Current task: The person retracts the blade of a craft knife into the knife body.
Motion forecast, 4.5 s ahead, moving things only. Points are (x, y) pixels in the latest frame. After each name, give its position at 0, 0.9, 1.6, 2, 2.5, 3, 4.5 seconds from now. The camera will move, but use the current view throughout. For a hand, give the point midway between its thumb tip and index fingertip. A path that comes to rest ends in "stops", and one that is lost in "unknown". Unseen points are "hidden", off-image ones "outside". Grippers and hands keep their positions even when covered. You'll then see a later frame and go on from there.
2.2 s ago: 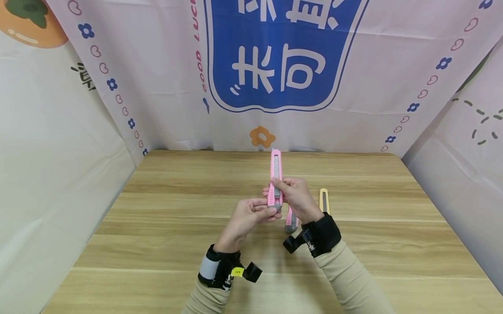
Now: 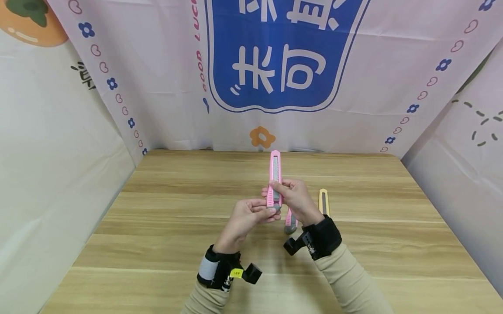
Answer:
pink craft knife: (275, 181) (279, 178) (276, 180) (276, 179) (277, 178) (278, 174) (339, 192)
right hand: (262, 183) (267, 178) (265, 182) (266, 182) (266, 182) (263, 185) (328, 202)

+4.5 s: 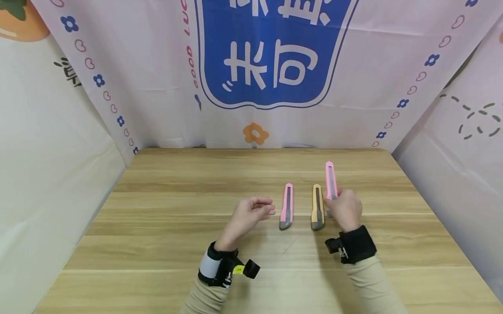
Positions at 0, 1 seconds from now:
pink craft knife: (332, 188) (345, 205)
right hand: (321, 198) (337, 216)

